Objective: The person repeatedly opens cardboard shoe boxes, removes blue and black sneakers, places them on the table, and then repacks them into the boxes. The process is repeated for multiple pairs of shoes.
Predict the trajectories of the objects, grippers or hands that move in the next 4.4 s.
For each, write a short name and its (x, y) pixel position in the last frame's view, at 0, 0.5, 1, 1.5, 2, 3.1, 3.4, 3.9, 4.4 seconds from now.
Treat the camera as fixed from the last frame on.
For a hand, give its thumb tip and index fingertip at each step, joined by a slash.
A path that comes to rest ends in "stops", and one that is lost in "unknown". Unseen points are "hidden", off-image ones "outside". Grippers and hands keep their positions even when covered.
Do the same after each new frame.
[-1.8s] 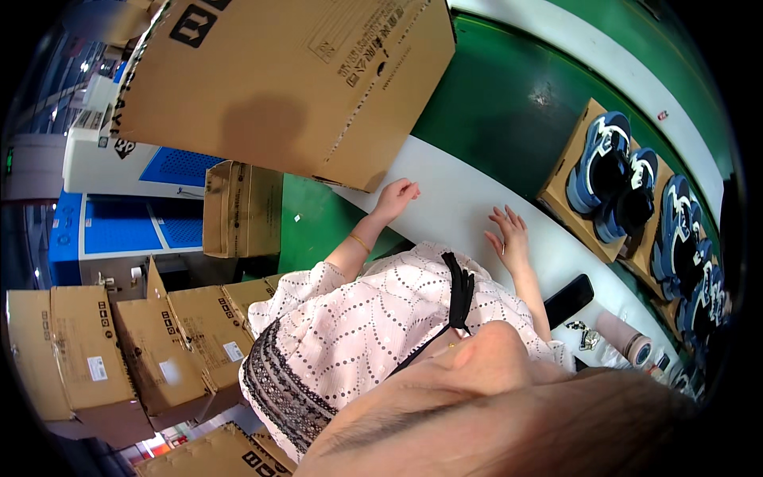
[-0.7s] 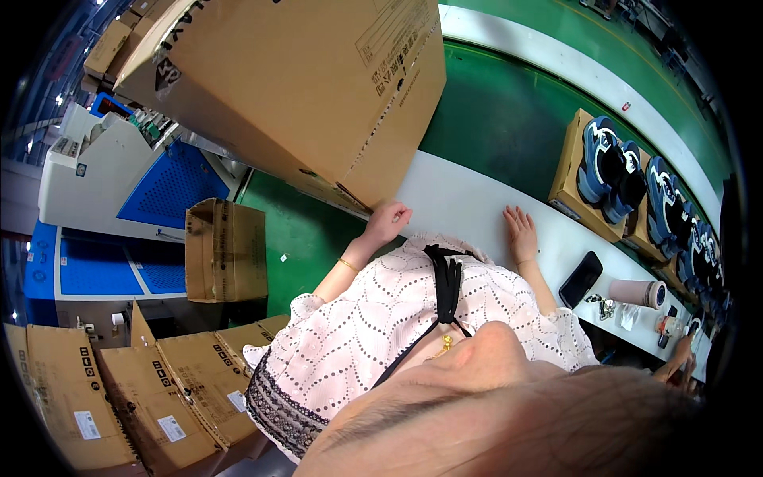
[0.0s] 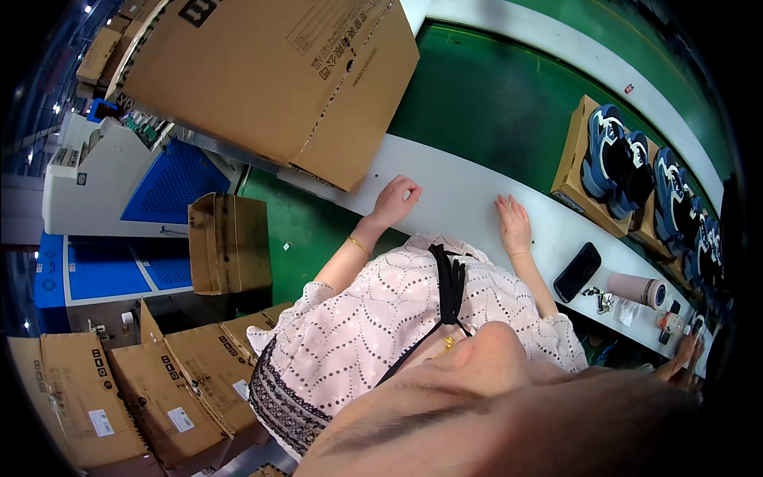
brown cardboard shoe box: hidden hidden (386, 22) (414, 7) (505, 47) (564, 136) (567, 141) (593, 100) (597, 117)
blue and black sneaker: hidden hidden hidden hidden hidden (521, 118) (521, 118) (527, 117) (552, 89)
patterned white tissue paper: hidden hidden hidden hidden hidden (558, 120) (527, 115) (539, 107) (519, 129)
small white stick: hidden hidden hidden hidden (486, 209) (613, 186) (614, 189) hidden hidden
left hand: (420, 191)/(415, 192) (408, 172)/(404, 171) (376, 100)/(363, 75) (379, 55)/(369, 23) (417, 38)/(424, 26) (539, 188)/(551, 152) (495, 136)/(497, 124) (490, 138)/(487, 137) (476, 140)/(494, 113)
right hand: (506, 216)/(499, 201) (498, 220)/(490, 201) (490, 222)/(482, 205) (482, 223)/(474, 208) (481, 217)/(478, 204) (602, 168)/(605, 178) (603, 172)/(608, 182) (501, 153)/(500, 150) (566, 70)/(572, 72)

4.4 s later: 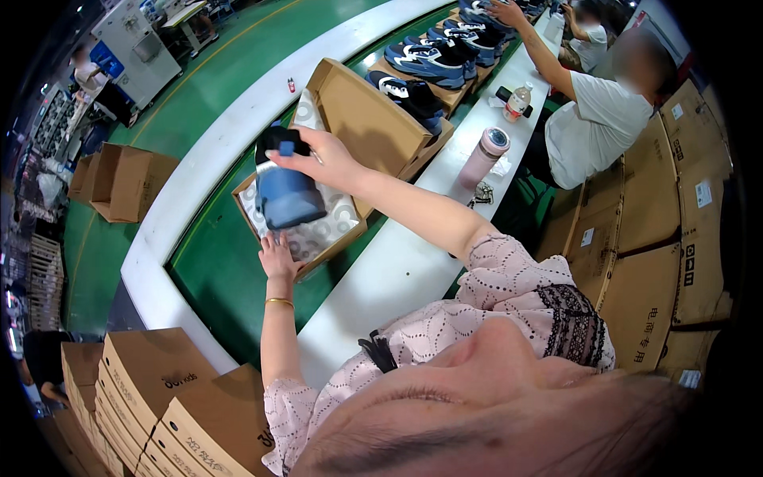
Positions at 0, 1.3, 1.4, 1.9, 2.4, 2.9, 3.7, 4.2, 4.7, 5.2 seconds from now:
brown cardboard shoe box: (340, 161) (372, 112) (372, 112) (372, 112) (372, 112) (366, 133) (328, 191) stops
blue and black sneaker: (286, 179) (420, 164) (412, 164) (415, 151) (425, 149) (526, 101) (420, 157) (310, 175) (317, 168) (321, 166)
blue and black sneaker: hidden (296, 227) (296, 227) (316, 210) (362, 295) stops
patterned white tissue paper: (308, 221) (305, 182) (295, 187) (305, 167) (303, 178) (341, 155) hidden hidden hidden hidden
small white stick: hidden (470, 153) (464, 150) hidden hidden hidden (488, 151) (435, 204) (398, 240) (373, 264)
left hand: (301, 263)/(281, 234) (299, 228)/(282, 225) (300, 231)/(280, 226) (298, 222)/(299, 219) (302, 290)/(288, 282) (346, 209)/(333, 215) (311, 277)/(288, 265) (329, 290)/(333, 286) (327, 292)/(330, 288) (326, 292)/(327, 288)
right hand: (276, 160)/(280, 150) (438, 143)/(428, 133) (432, 141)/(421, 132) (447, 125)/(441, 123) (452, 125)/(446, 122) (582, 111)/(564, 96) (439, 134)/(442, 131) (340, 211)/(329, 184) (351, 204)/(348, 169) (384, 290)/(365, 278)

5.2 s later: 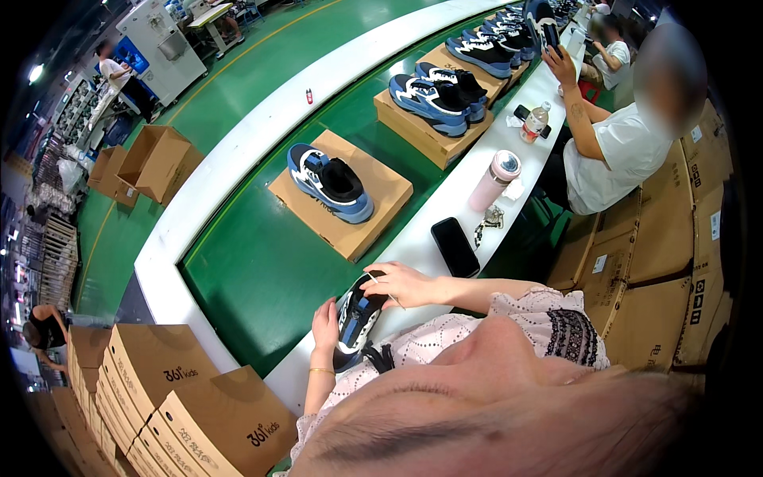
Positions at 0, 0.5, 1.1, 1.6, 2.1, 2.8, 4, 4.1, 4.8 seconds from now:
blue and black sneaker: (360, 316) (350, 307) (377, 136) (373, 138) (350, 142) (381, 123) stops
brown cardboard shoe box: (232, 420) (232, 420) (232, 420) (232, 420) (234, 419) (246, 391) (290, 256) (300, 244) (310, 225)
patterned white tissue paper: hidden hidden hidden hidden hidden hidden (275, 275) (275, 275) (280, 259)
small white stick: (377, 281) (402, 219) (428, 149) hidden hidden hidden hidden (311, 182) (355, 182)
left hand: (331, 304)/(333, 299) (255, 332)/(275, 284) (260, 447)/(282, 400) outside (261, 458)/(253, 464) (240, 436)/(236, 440) (261, 205)/(279, 192) (377, 256)/(363, 225) (302, 294)/(301, 295)
right hand: (386, 308)/(368, 295) (389, 289)/(384, 277) (407, 146)/(424, 128) (401, 137)/(412, 118) (365, 141)/(367, 121) (469, 13)/(469, 12) (285, 194)/(270, 178) (298, 178)/(285, 163) (320, 218)/(328, 225)

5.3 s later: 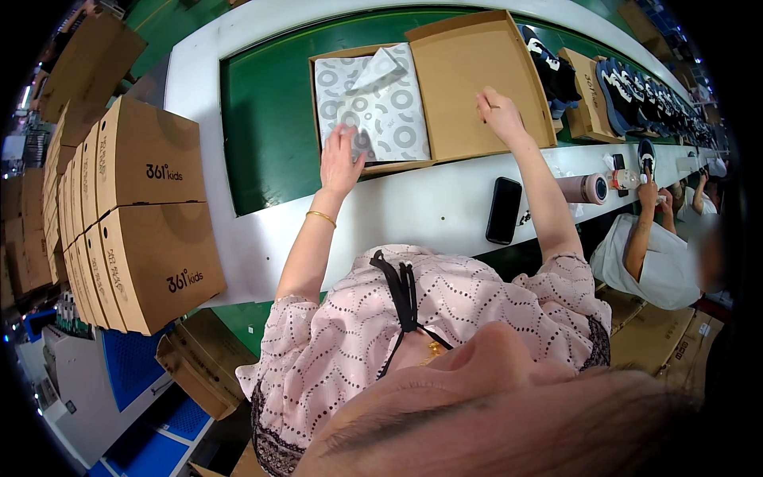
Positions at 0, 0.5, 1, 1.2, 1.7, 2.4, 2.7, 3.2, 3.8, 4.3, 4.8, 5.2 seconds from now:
brown cardboard shoe box: (429, 101) (402, 111) (402, 111) (402, 111) (476, 100) (497, 103) (497, 103) (497, 103) (497, 103) (500, 72) (453, 87) (453, 87)
blue and black sneaker: hidden hidden (407, 102) (407, 97) (442, 58) (592, 65) (480, 89) (519, 114) (597, 140) (644, 142) (487, 47) (455, 64)
blue and black sneaker: hidden hidden hidden hidden hidden (417, 115) (417, 115) (419, 97) (459, 184) (435, 176) (435, 176) (410, 188)
patterned white tissue paper: (370, 105) (375, 104) (407, 93) (401, 85) (397, 105) (420, 91) (360, 84) (360, 84) (360, 84) (450, 79) hidden hidden
small white stick: (495, 106) hidden hidden hidden hidden hidden hidden hidden hidden hidden hidden (511, 156)
left hand: (362, 155)/(354, 128) (367, 135)/(360, 126) (468, 105)/(461, 100) (424, 91)/(417, 89) (388, 158)/(374, 117) (346, 113)/(336, 114) (382, 153)/(368, 152) (416, 124)/(396, 113) (385, 205)/(404, 168) (443, 132)/(426, 135) (348, 148)/(353, 142) (225, 198)/(213, 187)
right hand: (476, 98)/(483, 104) (579, 48)/(577, 31) (415, 187)/(408, 184) (390, 141)/(380, 140) (462, 48)/(464, 37) (663, 85)/(644, 64) (553, 65)/(531, 54) (577, 108)/(570, 93) (651, 164)/(635, 143) (688, 172)/(685, 160) (520, 67)/(533, 48) (490, 159)/(489, 142)

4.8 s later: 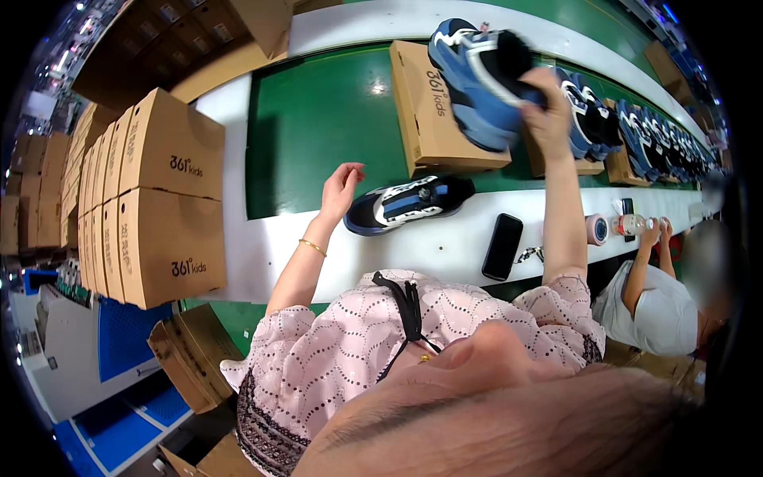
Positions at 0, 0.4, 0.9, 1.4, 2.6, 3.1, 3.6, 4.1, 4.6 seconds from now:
blue and black sneaker: (483, 83) (460, 100) stops
blue and black sneaker: (409, 204) (399, 213) (449, 172) (511, 114) (550, 121) stops
brown cardboard shoe box: (173, 244) (173, 244) (179, 249) (256, 245) (378, 153) (447, 131) (421, 128) (418, 141) (435, 146)
blue and black sneaker: hidden hidden hidden hidden (380, 150) (380, 150) (380, 150) (424, 136) (436, 107)
patterned white tissue paper: hidden hidden hidden hidden (349, 162) (421, 129) (383, 132) (371, 136) (400, 142)
left hand: (354, 172)/(360, 167) (236, 200)/(227, 187) (156, 231)/(135, 249) (235, 241)/(219, 225) (362, 85)/(373, 84) (423, 200)/(424, 195) (477, 207)/(477, 169) (390, 189)/(389, 151) (395, 192)/(399, 166)
right hand: (511, 102)/(524, 83) (485, 193)/(484, 176) (511, 189)/(528, 181) (506, 136)/(512, 124) (526, 190)/(488, 145) (482, 151)/(492, 153) (417, 146)/(404, 135) (433, 178)/(421, 174) (464, 95)/(472, 77)

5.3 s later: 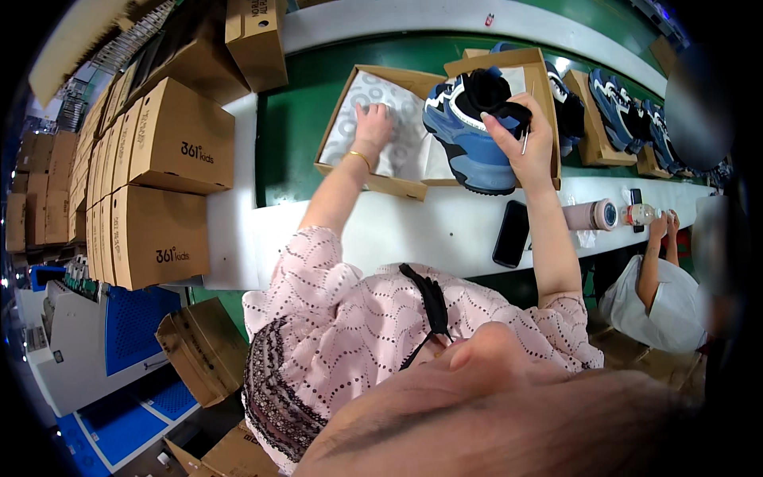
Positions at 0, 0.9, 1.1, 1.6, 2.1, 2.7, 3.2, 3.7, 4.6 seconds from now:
brown cardboard shoe box: (423, 131) (445, 126) stops
blue and black sneaker: (473, 129) (520, 138) (513, 140) (537, 131) (634, 221) (447, 114) (446, 95) (453, 71) (453, 71)
blue and black sneaker: hidden (380, 114) (378, 117) (351, 241) (362, 223) (362, 223) (362, 223) (362, 223) (363, 230)
patterned white tissue paper: (384, 125) (336, 79) (336, 79) (336, 79) (446, 122) hidden hidden hidden hidden
brown cardboard shoe box: hidden (347, 28) (347, 28) (347, 28) (347, 28) (347, 28) (347, 28) (347, 28) (367, 97)
small white stick: (525, 141) (560, 119) (568, 114) (591, 168) (560, 148) (520, 126) (493, 132) hidden hidden
left hand: (382, 129)/(386, 117) (373, 148)/(343, 123) (372, 133)/(339, 112) (317, 234)/(320, 209) (404, 147)/(405, 130) (371, 141)/(375, 141) (388, 155)/(385, 145) (320, 89)/(308, 93) (355, 149)/(361, 157)
right hand: (484, 119)/(504, 113) (506, 139)/(526, 131) (518, 136)/(537, 132) (565, 132)/(576, 123) (671, 240)/(672, 222) (484, 118)/(498, 115) (468, 118)/(480, 102) (444, 205)/(441, 175) (419, 243)/(416, 238)

